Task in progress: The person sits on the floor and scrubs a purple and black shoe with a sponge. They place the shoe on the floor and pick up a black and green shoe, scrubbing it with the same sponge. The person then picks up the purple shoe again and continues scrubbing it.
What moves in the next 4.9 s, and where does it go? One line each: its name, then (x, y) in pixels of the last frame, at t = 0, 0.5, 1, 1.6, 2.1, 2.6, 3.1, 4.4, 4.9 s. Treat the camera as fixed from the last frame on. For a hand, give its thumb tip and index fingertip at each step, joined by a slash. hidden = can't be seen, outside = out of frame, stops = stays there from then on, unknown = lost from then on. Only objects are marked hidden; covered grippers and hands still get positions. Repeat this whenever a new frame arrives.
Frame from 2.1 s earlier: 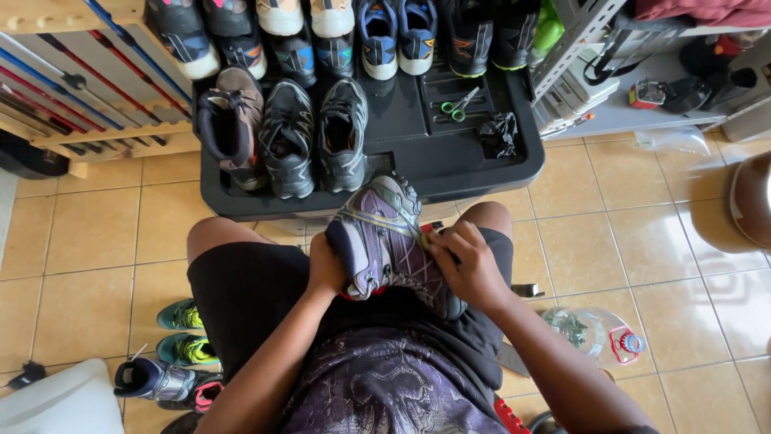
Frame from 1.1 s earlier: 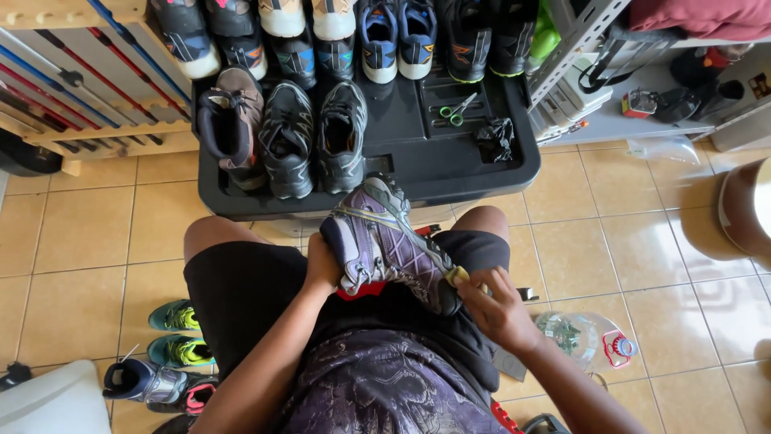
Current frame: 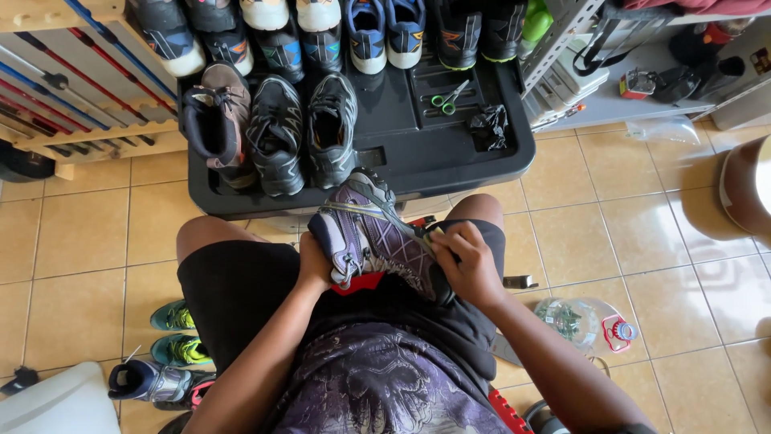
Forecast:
purple and black hiking boot: (375, 236) (373, 240) (380, 238) (386, 240) (399, 253) (386, 235) (367, 239) (384, 224) (388, 224)
yellow and green sponge: (435, 235) (452, 285) (423, 231) (417, 224) (389, 174) (419, 228) (435, 248) (430, 227) (438, 244)
left hand: (358, 242)/(354, 248) (357, 244)/(354, 250) (357, 241)/(355, 246) (355, 241)/(353, 245) (362, 236)/(360, 240) (353, 228)/(355, 225) (336, 243)/(327, 228) (382, 243)/(365, 219) (378, 248)/(365, 226)
right hand: (437, 246)/(434, 236) (452, 302)/(450, 291) (425, 242)/(421, 228) (421, 237)/(421, 226) (398, 185)/(393, 180) (425, 242)/(421, 238) (444, 263)/(438, 258) (438, 236)/(432, 224) (445, 249)/(440, 237)

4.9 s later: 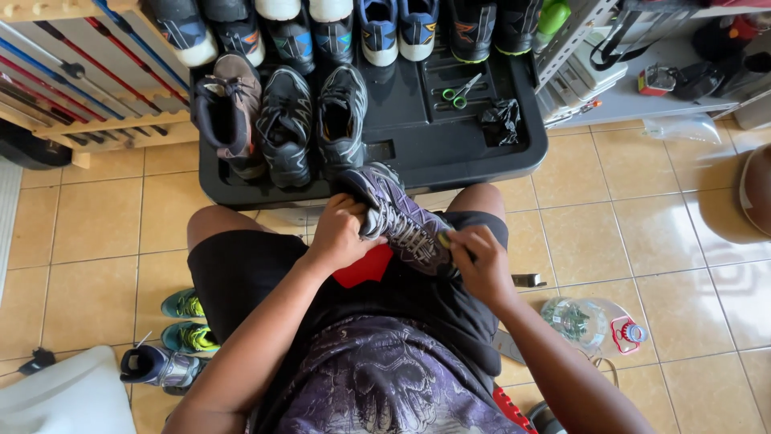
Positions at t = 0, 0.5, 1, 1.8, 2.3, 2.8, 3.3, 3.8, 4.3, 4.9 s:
purple and black hiking boot: (395, 219) (393, 224) (392, 227) (396, 236) (390, 247) (417, 237) (419, 250) (424, 253) (412, 236) (425, 222)
yellow and green sponge: (445, 240) (452, 264) (447, 250) (452, 255) (442, 223) (516, 196) (464, 231) (476, 222) (419, 248) (415, 265)
left hand: (384, 243)/(372, 221) (382, 242)/(369, 227) (384, 241)/(369, 228) (388, 239)/(372, 235) (385, 250)/(365, 249) (397, 227)/(374, 228) (413, 244)/(384, 247) (412, 248)/(398, 248) (403, 245)/(392, 234) (407, 220)/(400, 221)
right hand: (452, 245)/(447, 233) (456, 273)/(452, 262) (453, 260)/(450, 250) (452, 262)/(452, 254) (447, 219)/(450, 220) (527, 182)/(527, 179) (465, 238)/(471, 238) (477, 220)/(483, 219) (419, 263)/(417, 253) (405, 273)/(413, 253)

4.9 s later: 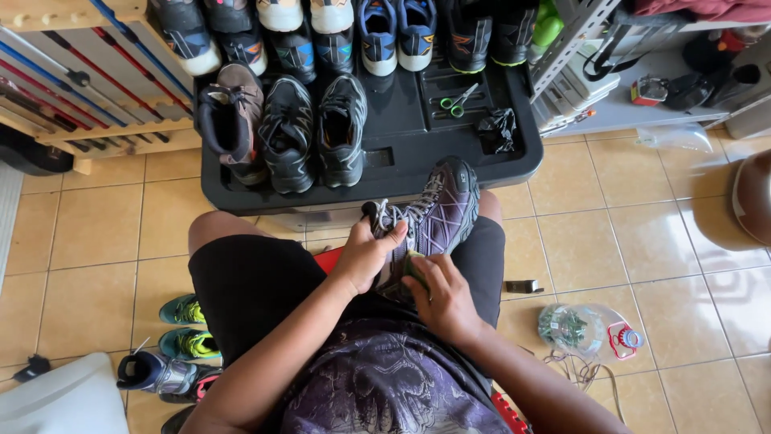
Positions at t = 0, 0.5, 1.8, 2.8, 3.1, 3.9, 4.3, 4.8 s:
purple and black hiking boot: (424, 227) (426, 223) (427, 234) (436, 248) (418, 245) (393, 236) (433, 259) (420, 264)
yellow and green sponge: (414, 268) (406, 264) (449, 245) (478, 179) (475, 200) (430, 262) (487, 183) (460, 199)
left hand: (406, 224)/(400, 225) (408, 228)/(404, 234) (416, 248)/(406, 240) (425, 269)/(414, 256) (415, 256)/(404, 245) (376, 250)/(366, 254) (403, 298)/(390, 287) (462, 285)/(448, 189)
right hand: (404, 276)/(413, 256) (414, 250)/(415, 242) (439, 255)/(458, 241) (472, 185)/(480, 173) (470, 202)/(480, 206) (441, 260)/(437, 262) (509, 183)/(494, 180) (480, 199)/(472, 191)

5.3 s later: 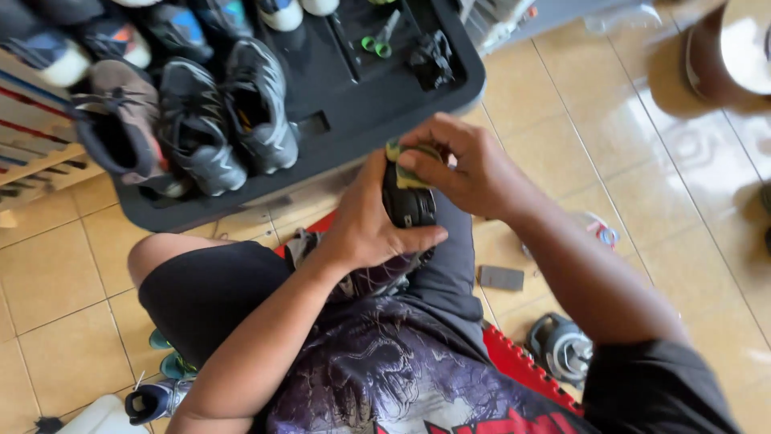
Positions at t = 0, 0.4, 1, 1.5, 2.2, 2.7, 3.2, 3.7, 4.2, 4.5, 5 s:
purple and black hiking boot: (395, 235) (415, 236) (407, 234) (396, 233) (363, 242) (352, 254) (313, 249) (288, 247) (300, 248) (252, 273) outside
yellow and green sponge: (410, 166) (439, 171) (433, 164) (421, 169) (378, 169) (381, 175) (388, 172) (369, 196) (333, 200) (312, 202) (276, 206)
left hand: (447, 234)/(406, 157) (462, 227)/(430, 157) (458, 224)/(433, 156) (445, 249)/(415, 134) (414, 251)/(331, 128) (404, 281)/(309, 152) (346, 284)/(312, 187) (335, 270)/(295, 199) (285, 310)/(205, 289) (276, 327)/(260, 340) outside
right hand: (402, 160)/(404, 144) (435, 171)/(442, 163) (429, 180)/(439, 165) (421, 187)/(428, 164) (373, 153)/(380, 154) (373, 166)/(381, 182) (375, 156)/(375, 160) (364, 178)/(362, 180) (303, 207)/(303, 209) (295, 219)/(297, 219) (260, 189)/(266, 190)

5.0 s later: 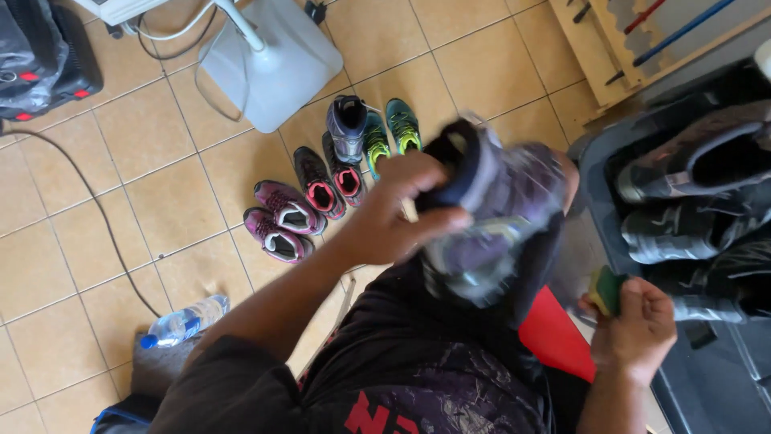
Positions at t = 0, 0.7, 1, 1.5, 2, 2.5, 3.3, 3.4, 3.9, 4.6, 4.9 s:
purple and black hiking boot: (488, 211) (297, 154) (314, 140) (316, 143) (340, 161) stops
yellow and green sponge: (606, 292) (599, 353) (593, 367) (592, 350) (624, 329) (768, 421) outside outside outside outside outside
black shoe with lime green sole and orange logo: outside outside outside outside outside outside outside outside (725, 402) outside outside
left hand: (468, 214)/(437, 206) (303, 152)/(287, 155) (323, 162)/(314, 157) (324, 151)/(308, 132) (532, 162)/(544, 152) (566, 325)/(618, 323) (575, 329)/(604, 326) (580, 331)/(604, 328) (695, 343)/(715, 369) outside/(694, 414) outside/(697, 423)
right hand: (632, 280)/(629, 284) (597, 357)/(612, 340) (600, 357)/(606, 357) (599, 361)/(616, 344) (606, 336)/(641, 314) (758, 416)/outside outside outside outside outside outside

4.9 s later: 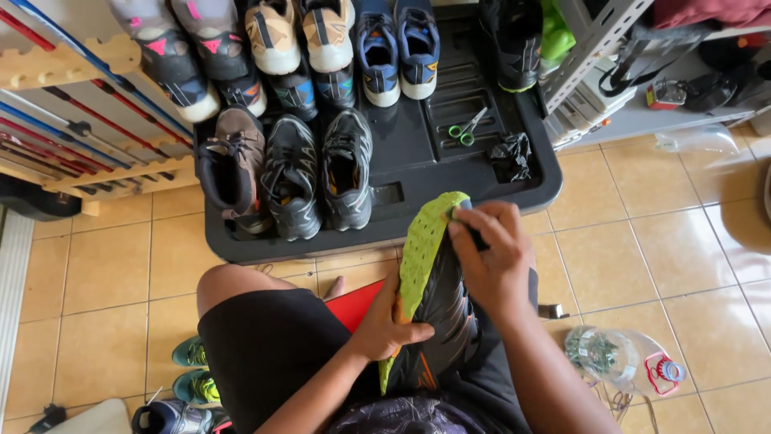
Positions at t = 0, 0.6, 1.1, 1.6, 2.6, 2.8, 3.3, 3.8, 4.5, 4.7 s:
yellow and green sponge: (460, 213) (458, 233) (455, 210) (437, 243) (421, 221) (404, 300) (406, 306) (411, 293) (395, 338) (402, 336)
black shoe with lime green sole and orange logo: (434, 289) (437, 296) (431, 295) (431, 295) (418, 298) (416, 287) stops
left hand: (431, 329)/(419, 256) (430, 332)/(421, 263) (430, 327)/(417, 255) (434, 345)/(413, 265) (427, 321)/(400, 268) (389, 285)/(415, 277) (393, 282)/(412, 275) (389, 286)/(400, 272) (409, 287)/(403, 280) (424, 291)/(414, 288)
right hand: (455, 227)/(460, 216) (455, 242)/(457, 235) (452, 222)/(456, 207) (434, 251)/(440, 243) (421, 241)/(428, 233) (411, 313)/(410, 301) (413, 323)/(414, 312) (415, 309)/(413, 292) (396, 359)/(398, 344) (409, 345)/(411, 333)

